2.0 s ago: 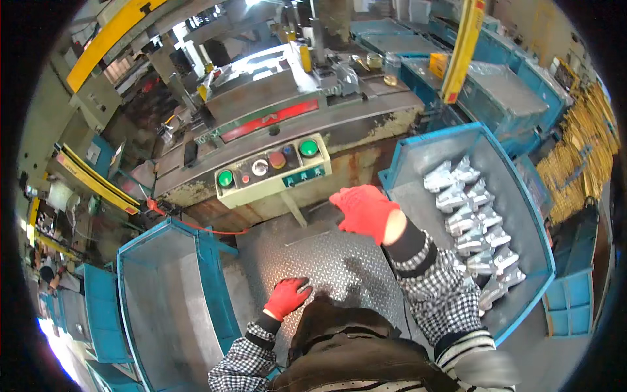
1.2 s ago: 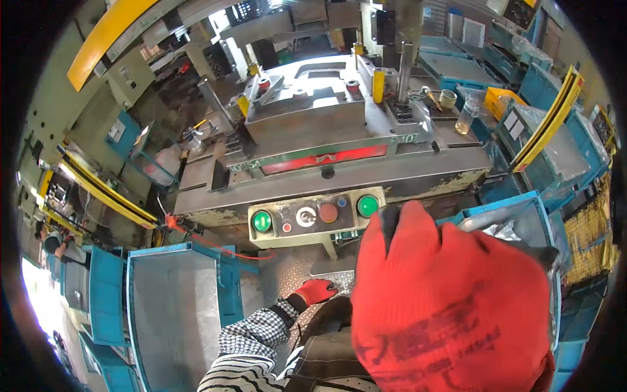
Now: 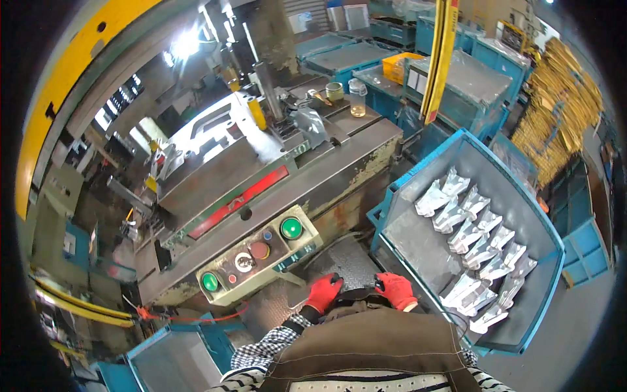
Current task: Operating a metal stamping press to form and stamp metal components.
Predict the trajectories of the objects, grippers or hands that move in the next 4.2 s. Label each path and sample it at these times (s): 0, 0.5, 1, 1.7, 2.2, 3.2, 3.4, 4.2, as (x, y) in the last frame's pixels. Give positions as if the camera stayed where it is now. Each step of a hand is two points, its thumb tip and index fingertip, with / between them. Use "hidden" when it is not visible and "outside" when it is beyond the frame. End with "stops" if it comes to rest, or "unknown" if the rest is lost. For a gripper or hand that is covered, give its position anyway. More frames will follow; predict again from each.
stamped silver metal bracket: (310, 125) (310, 125) (310, 125) (310, 125) (310, 125) (316, 114) (312, 115) (323, 98)
left hand: (340, 280)/(336, 276) (227, 301)/(224, 300) (206, 270)/(192, 276) (207, 264)/(191, 270) (208, 270)/(193, 274) (206, 261)/(194, 265) (206, 264)/(193, 269) (202, 269)/(189, 274)
right hand: (372, 289)/(375, 276) (356, 275)/(362, 266) (325, 141)/(336, 133) (323, 129)/(334, 127) (318, 127)/(320, 127) (326, 120)/(335, 114) (320, 124)/(332, 123) (345, 115)/(347, 102)

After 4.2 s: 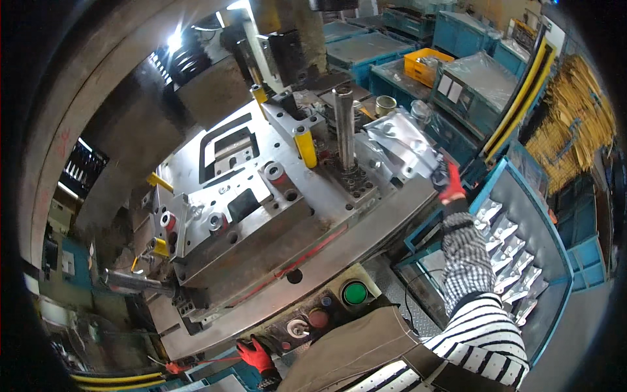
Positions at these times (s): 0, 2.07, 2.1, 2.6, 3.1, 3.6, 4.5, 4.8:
stamped silver metal bracket: (405, 143) (228, 194) (228, 194) (228, 194) (228, 194) (228, 194) (214, 190) (189, 242)
stamped silver metal bracket: (376, 157) (376, 157) (376, 157) (376, 157) (376, 157) (376, 157) (376, 157) (389, 155)
left hand: (251, 336)/(234, 340) (260, 335)/(246, 327) (260, 335)/(245, 326) (257, 340)/(245, 332) (259, 340)/(244, 334) (239, 340)/(234, 338) (171, 196)/(156, 186) (143, 269)/(128, 257)
right hand: (434, 174)/(438, 157) (360, 291)/(371, 265) (359, 291)/(370, 266) (354, 291)/(370, 266) (358, 291)/(370, 264) (354, 292)/(355, 270) (402, 193)/(397, 188) (392, 168)/(387, 168)

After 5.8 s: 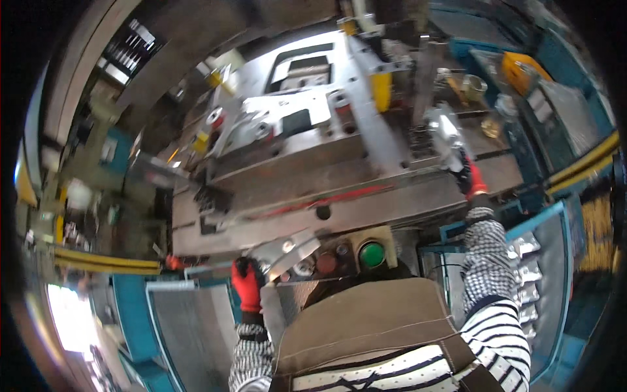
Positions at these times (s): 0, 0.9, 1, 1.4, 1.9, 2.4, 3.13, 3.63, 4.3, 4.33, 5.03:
stamped silver metal bracket: (284, 253) (295, 239) stops
stamped silver metal bracket: (446, 135) (456, 132) (459, 131) (469, 137) (430, 175) (291, 91) (283, 110) stops
left hand: (247, 264)/(242, 257) (272, 251)/(264, 242) (272, 249)/(265, 241) (270, 250)/(263, 239) (272, 249)/(267, 240) (246, 266)/(239, 257) (246, 265)/(230, 257) (264, 273)/(250, 261) (263, 270)/(249, 259) (263, 270)/(249, 260) (236, 234)/(231, 226)
right hand: (460, 157)/(453, 161) (473, 143)/(475, 146) (476, 139)/(478, 141) (497, 147)/(499, 140) (474, 195)/(475, 176) (338, 64)/(333, 66) (307, 184)/(316, 163) (374, 255)/(397, 232) stops

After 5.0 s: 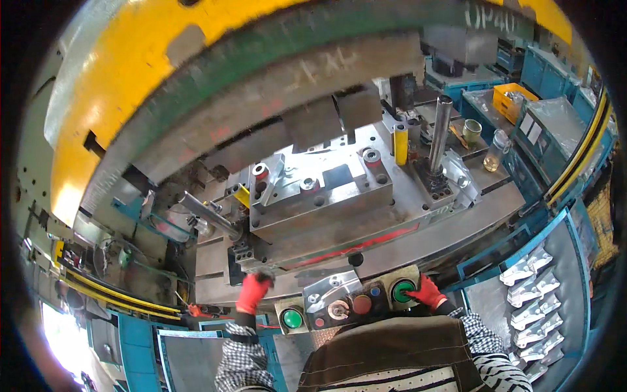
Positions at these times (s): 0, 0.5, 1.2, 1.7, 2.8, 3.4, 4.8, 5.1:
stamped silver metal bracket: (310, 169) (301, 171) (284, 284) (328, 286) stops
stamped silver metal bracket: (458, 174) (458, 174) (453, 176) (473, 178) (303, 172) stops
left hand: (267, 286)/(261, 278) (273, 166)/(261, 156) (241, 291)/(237, 278) (304, 301)/(293, 294) (265, 344)/(254, 340) (293, 324)/(276, 320) (291, 321)/(276, 314) (274, 310)/(266, 303)
right hand: (399, 294)/(414, 271) (445, 274)/(452, 263) (465, 189)/(472, 183) (494, 198)/(497, 187) (332, 154)/(330, 155) (407, 286)/(408, 262) (399, 292)/(415, 269) (396, 293)/(408, 270)

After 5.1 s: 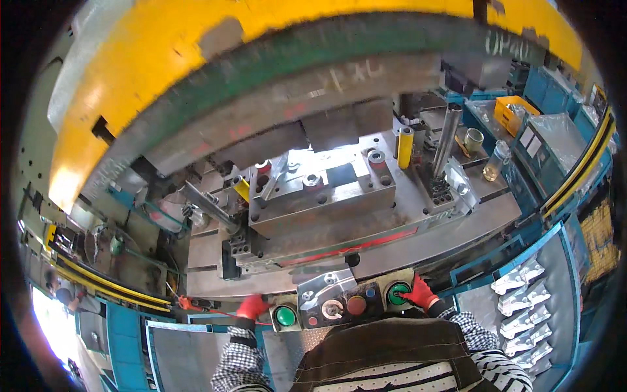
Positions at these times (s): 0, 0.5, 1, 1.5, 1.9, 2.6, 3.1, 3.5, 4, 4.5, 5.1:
stamped silver metal bracket: (313, 167) (325, 159) (316, 161) (328, 281) stops
stamped silver metal bracket: (459, 183) (459, 183) (459, 183) (459, 183) (462, 182) (483, 243) (319, 153) (321, 163) (322, 162) (322, 162) hidden
left hand: (270, 300)/(263, 293) (288, 156)/(276, 143) (245, 179)/(239, 163) (296, 297)/(289, 285) (301, 298)/(286, 291) (301, 292)/(295, 284) (284, 307)/(272, 299) (261, 327)/(251, 323) (285, 312)/(267, 304) stops
right hand: (395, 294)/(408, 272) (436, 283)/(443, 272) (476, 205)/(488, 198) (479, 181)/(484, 179) (474, 194)/(480, 189) (512, 246)/(512, 232) (356, 134)/(352, 134) (344, 152)/(342, 150) (413, 282)/(413, 263) (398, 294)/(414, 272) (396, 293)/(412, 272)

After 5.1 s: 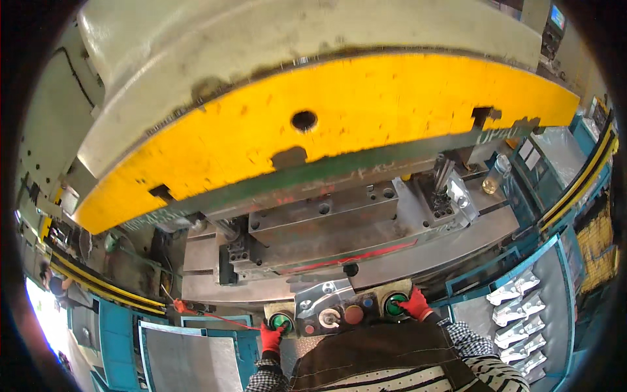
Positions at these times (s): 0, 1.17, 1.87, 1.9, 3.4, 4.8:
stamped silver metal bracket: hidden (314, 175) (309, 305) (315, 303) (325, 294) (325, 294)
stamped silver metal bracket: (460, 196) (460, 196) (460, 196) (460, 196) (333, 169) (319, 176)
left hand: (282, 323)/(264, 313) (282, 163)/(272, 153) (270, 306)/(264, 294) (280, 308)/(274, 297) (263, 345)/(249, 340) (282, 321)/(267, 311)
right hand: (392, 304)/(408, 283) (458, 278)/(463, 270) (471, 206)/(479, 197) (473, 204)/(481, 195) (348, 163)/(347, 155) (396, 304)/(408, 282)

